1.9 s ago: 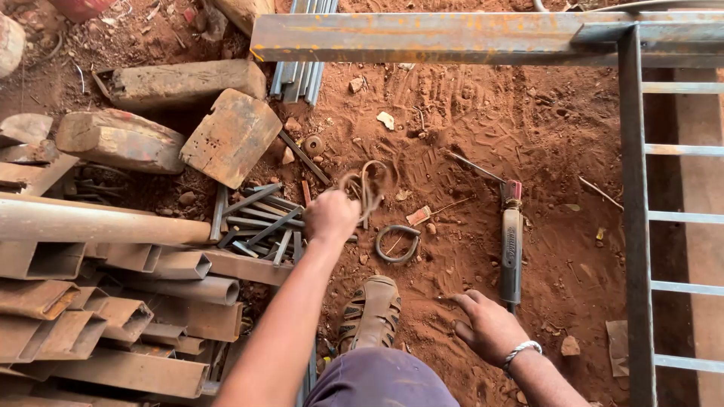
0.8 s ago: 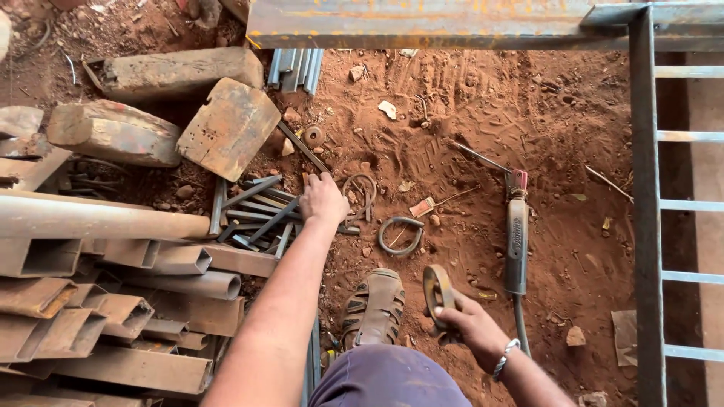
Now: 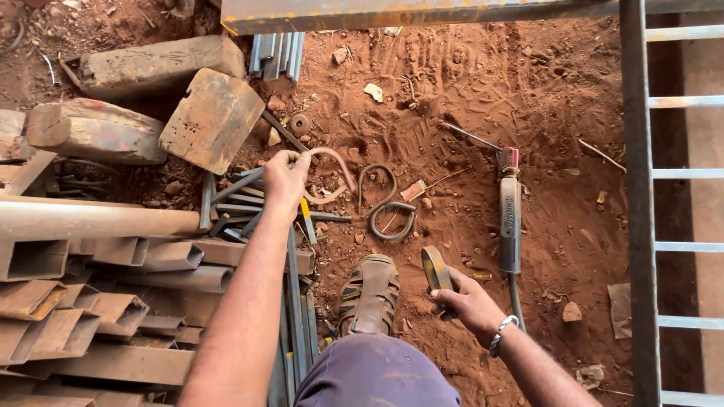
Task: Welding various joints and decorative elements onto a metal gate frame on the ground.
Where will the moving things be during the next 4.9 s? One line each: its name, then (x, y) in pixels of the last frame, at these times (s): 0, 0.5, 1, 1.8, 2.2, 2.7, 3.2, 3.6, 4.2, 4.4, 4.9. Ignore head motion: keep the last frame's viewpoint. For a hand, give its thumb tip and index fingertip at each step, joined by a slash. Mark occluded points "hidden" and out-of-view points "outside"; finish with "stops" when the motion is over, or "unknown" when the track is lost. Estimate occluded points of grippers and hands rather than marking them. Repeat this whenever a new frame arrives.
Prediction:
thick rusty teardrop ring: (326, 175) (339, 195) (349, 205) (326, 161) stops
dark round-bar steel ring: (393, 222) (393, 222) (393, 222) (388, 224) (394, 246) (555, 357) (677, 86) (699, 80) outside outside outside
flat steel band loop: (439, 282) (430, 281) (417, 287) (429, 284) (466, 291) (523, 355) stops
left hand: (307, 154)/(307, 163) (338, 165)/(340, 170) (369, 184)/(360, 197) (382, 227)/(378, 213) (390, 236)/(381, 226) (525, 351)/(524, 346) (647, 99)/(636, 97) (667, 93)/(651, 85) (704, 225)/(686, 217) (710, 261)/(694, 252) (690, 377)/(679, 380)
right hand: (434, 294)/(429, 279) (430, 292)/(433, 298) (433, 303)/(438, 313) (425, 310)/(431, 317) (425, 326)/(432, 327) outside unknown

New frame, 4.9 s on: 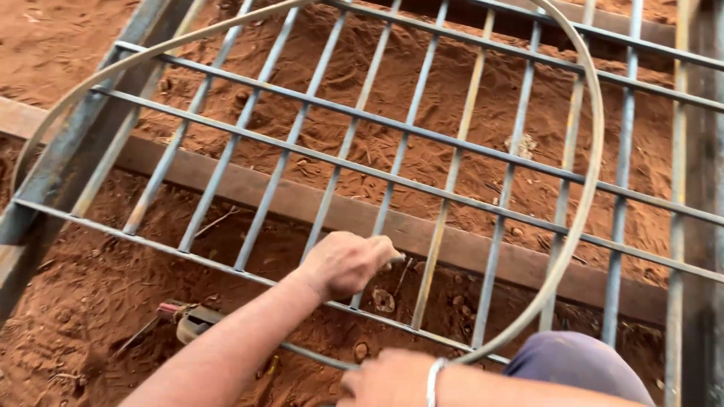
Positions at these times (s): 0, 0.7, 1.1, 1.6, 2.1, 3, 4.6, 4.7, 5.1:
dark round-bar steel ring: (393, 259) (380, 260) (384, 265) (381, 273) (348, 254) (332, 312) (331, 291) (330, 291) (324, 292)
left hand: (380, 247)/(384, 249) (377, 268)/(372, 247) (385, 270)/(380, 251) (382, 278)/(376, 262) (346, 260)/(340, 257) (312, 308)/(320, 308) (311, 294)/(317, 294) (311, 294)/(317, 293) (306, 296)/(312, 295)
right hand: outside/(364, 384) (650, 325)/(663, 314) (591, 332)/(597, 313) (483, 288)/(475, 276) (395, 245)/(386, 236) (366, 236)/(358, 227) unknown

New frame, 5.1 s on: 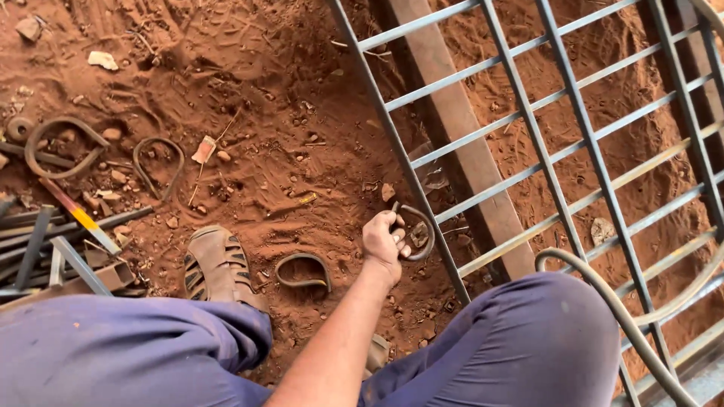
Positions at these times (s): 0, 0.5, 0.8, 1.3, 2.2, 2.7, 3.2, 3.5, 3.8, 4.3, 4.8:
dark round-bar steel ring: (412, 232) (417, 230) (415, 223) (414, 219) (409, 225) (419, 225) (426, 232) stops
welding electrode holder with cable: hidden (646, 325) (611, 315) (571, 313) (605, 310) (600, 307) (602, 296) (568, 307) (553, 316) (534, 318) (537, 317)
left hand: (390, 214)/(398, 221) (394, 218)/(402, 223) (393, 209)/(400, 213) (400, 200)/(409, 205) (404, 205)/(405, 207) (410, 211)/(416, 209) (410, 213)/(417, 211) (413, 216)/(419, 214) (411, 214)/(418, 214) (407, 213)/(414, 212) (406, 211)/(414, 208)

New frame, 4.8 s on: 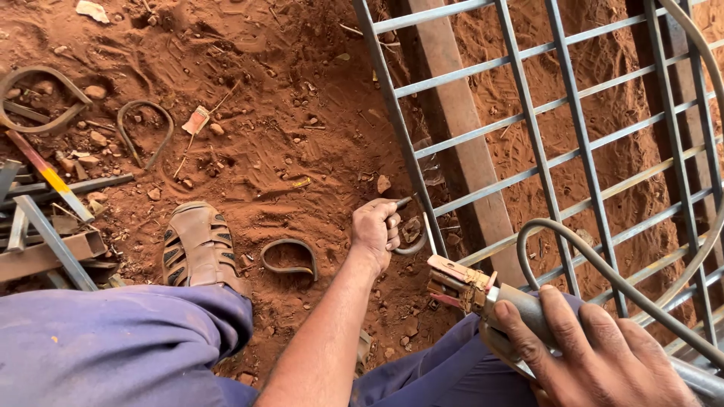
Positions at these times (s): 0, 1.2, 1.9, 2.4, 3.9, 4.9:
welding electrode holder with cable: (512, 312) (501, 305) (500, 304) (496, 305) (511, 319) (494, 311)
right hand: (536, 361)/(509, 307) (528, 341)/(497, 299) (530, 338)/(496, 298) (523, 342)/(492, 299) (532, 354)/(501, 315) (524, 344)/(487, 300)

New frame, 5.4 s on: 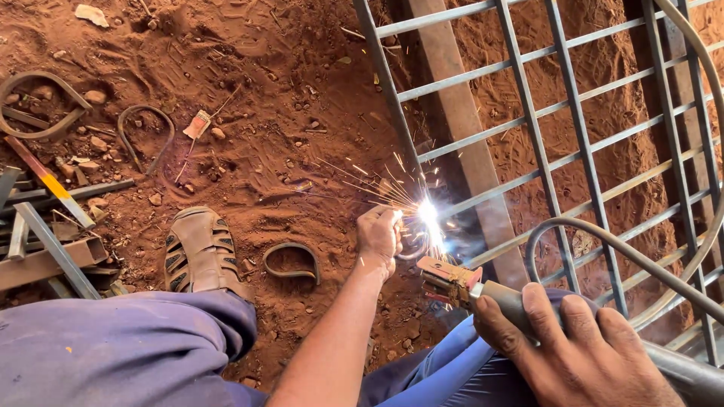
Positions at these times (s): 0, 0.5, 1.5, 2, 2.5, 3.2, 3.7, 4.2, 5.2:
welding electrode holder with cable: (498, 305) (499, 306) (492, 306) (487, 305) (487, 303) (489, 302) (488, 302) (484, 298) (522, 297)
left hand: (397, 211)/(398, 217) (399, 212)/(406, 214) (394, 207)/(399, 207) (382, 197)/(392, 204) (372, 190)/(398, 203) (362, 194)/(396, 189) (364, 195)/(394, 189) (360, 191)/(391, 185) (373, 195)/(387, 184)
right hand: (529, 341)/(491, 298) (529, 336)/(484, 296) (528, 335)/(481, 296) (517, 341)/(474, 297) (518, 336)/(475, 297) (522, 341)/(478, 298) (519, 346)/(476, 302) (524, 348)/(490, 305) (564, 325)/(540, 286)

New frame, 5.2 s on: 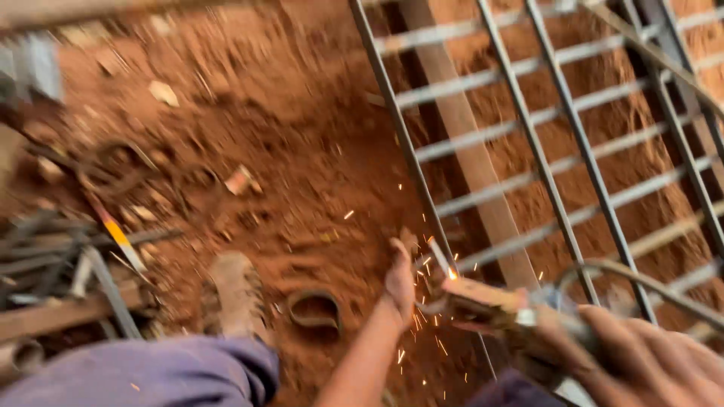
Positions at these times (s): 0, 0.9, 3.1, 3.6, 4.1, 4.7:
welding electrode holder with cable: (543, 326) (638, 125) (604, 122) (611, 129) (637, 128) (625, 178)
left hand: (393, 238)/(408, 229) (572, 214)/(558, 186) unknown
right hand: (593, 354)/(557, 312) (649, 135)/(614, 103) (609, 140)/(588, 106) (621, 137)/(612, 102) (638, 160)/(639, 106) (642, 203)/(619, 153)

